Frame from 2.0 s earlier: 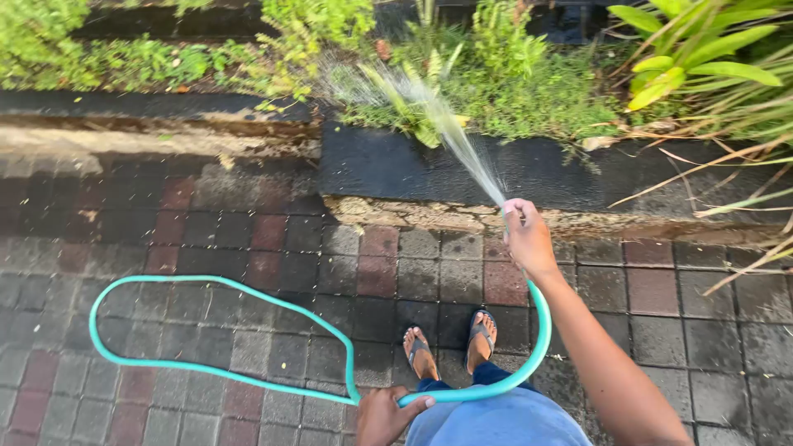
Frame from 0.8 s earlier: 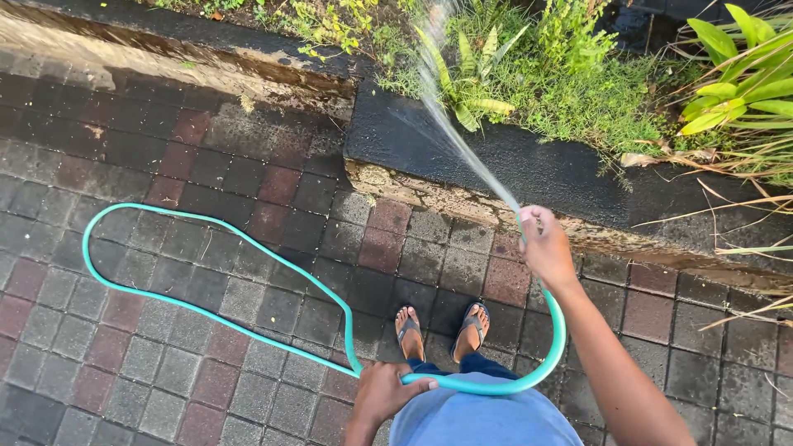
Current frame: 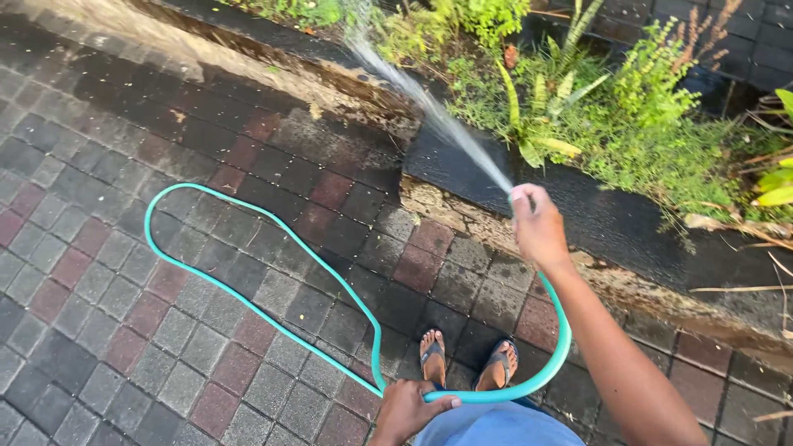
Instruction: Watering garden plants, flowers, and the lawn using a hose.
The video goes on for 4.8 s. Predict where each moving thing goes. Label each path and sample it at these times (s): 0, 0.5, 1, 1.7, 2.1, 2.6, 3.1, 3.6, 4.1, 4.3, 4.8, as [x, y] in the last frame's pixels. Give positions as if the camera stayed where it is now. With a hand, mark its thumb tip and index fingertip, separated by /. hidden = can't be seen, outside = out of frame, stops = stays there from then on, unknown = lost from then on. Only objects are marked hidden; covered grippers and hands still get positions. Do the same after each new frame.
turquoise garden hose: [527, 388] [499, 384] [512, 390] [499, 367] [501, 361] [500, 359] [513, 371] [547, 392] [575, 441] outside outside
left hand: [460, 407]/[435, 401] [432, 397]/[405, 398] [433, 391]/[404, 394] [440, 391]/[415, 395] [441, 387]/[408, 394] [440, 385]/[404, 394] [439, 392]/[408, 399] [439, 384]/[408, 384] [457, 387]/[424, 376] [493, 403]/[462, 389] outside/[572, 421]
right hand: [516, 194]/[514, 194] [520, 193]/[520, 191] [578, 209]/[574, 209] [545, 152]/[539, 152] [561, 139]/[553, 145] [572, 133]/[563, 138] [573, 179]/[567, 181] [675, 265]/[667, 266] [729, 364]/[717, 361] outside/[779, 402] outside

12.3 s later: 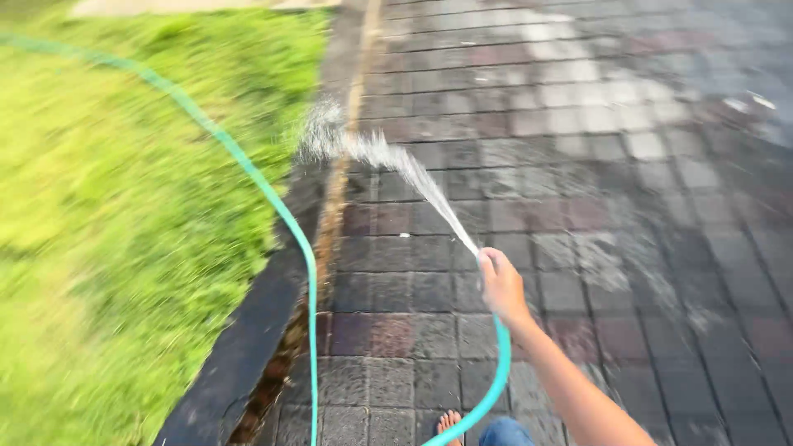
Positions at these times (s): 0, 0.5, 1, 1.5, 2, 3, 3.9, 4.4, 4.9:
turquoise garden hose: [489, 400] [446, 265] [403, 251] [329, 279] [242, 308] [202, 326] [173, 362] [111, 445] [108, 411]
right hand: [480, 256]/[477, 256] [403, 178]/[400, 181] [314, 199]/[317, 205] [245, 248]/[248, 251] [137, 307]/[146, 311] [42, 352]/[49, 356] outside outside outside

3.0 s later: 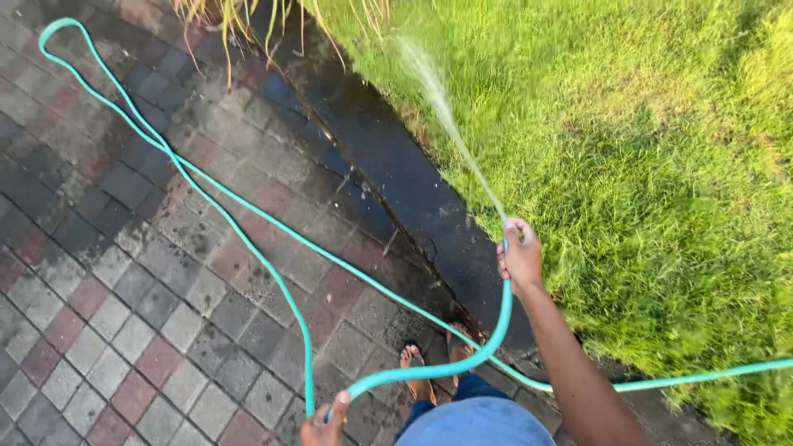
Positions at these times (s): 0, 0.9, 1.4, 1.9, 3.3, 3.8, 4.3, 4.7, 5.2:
turquoise garden hose: [461, 367] [441, 320] [397, 249] [427, 254] [522, 362] [575, 378] outside outside outside
left hand: [343, 396]/[342, 416] [357, 388]/[352, 401] [322, 309]/[319, 326] [336, 298]/[325, 313] [401, 337]/[385, 344] [447, 359]/[423, 364] [464, 414]/[444, 406] outside outside
right hand: [509, 225]/[503, 224] [471, 164]/[466, 166] [468, 110]/[466, 113] [509, 124]/[507, 125] [649, 275]/[640, 275] [744, 331]/[730, 327] [746, 408]/[731, 401] outside outside

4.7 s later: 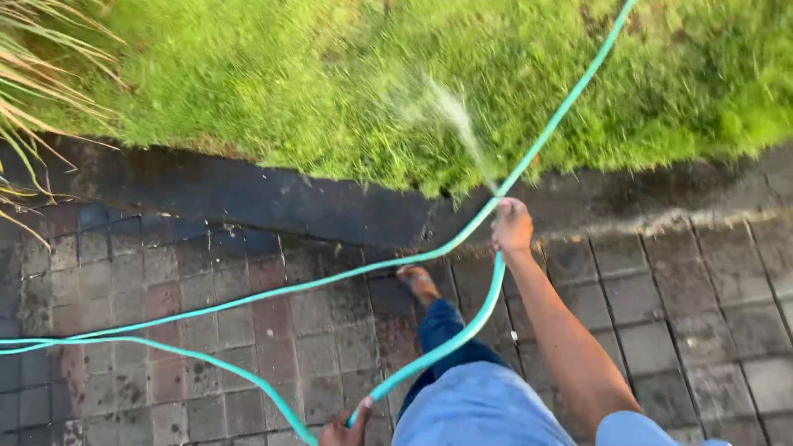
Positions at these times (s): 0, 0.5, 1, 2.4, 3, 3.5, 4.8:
turquoise garden hose: [461, 338] [617, 427] outside outside outside outside outside
left hand: [370, 408]/[361, 418] [504, 426]/[473, 442] [786, 442]/[727, 443] outside outside outside outside
right hand: [504, 203]/[500, 205] [688, 280]/[675, 285] outside outside outside outside outside

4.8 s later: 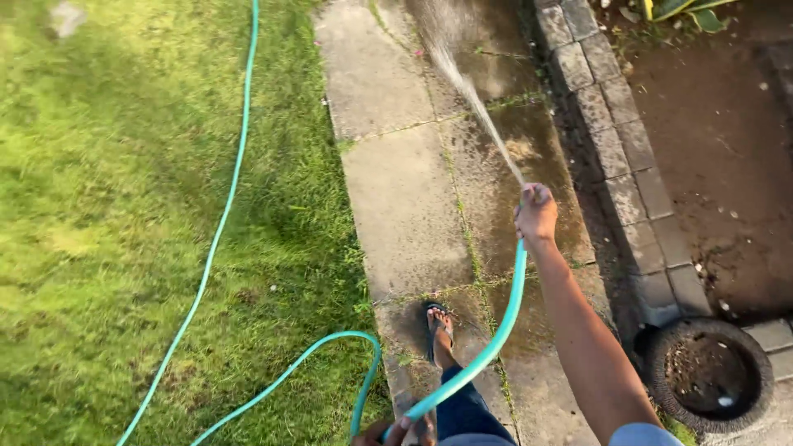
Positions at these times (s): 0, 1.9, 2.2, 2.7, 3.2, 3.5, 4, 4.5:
turquoise garden hose: [486, 356] [498, 422] [515, 434] outside outside [536, 439] [565, 427] [514, 300]
right hand: [525, 186]/[521, 191] [555, 338]/[551, 335] [549, 355]/[539, 359] [500, 378]/[500, 374] [551, 374]/[544, 382] [609, 351]/[600, 353] [700, 288]/[696, 286] [652, 174]/[647, 176]

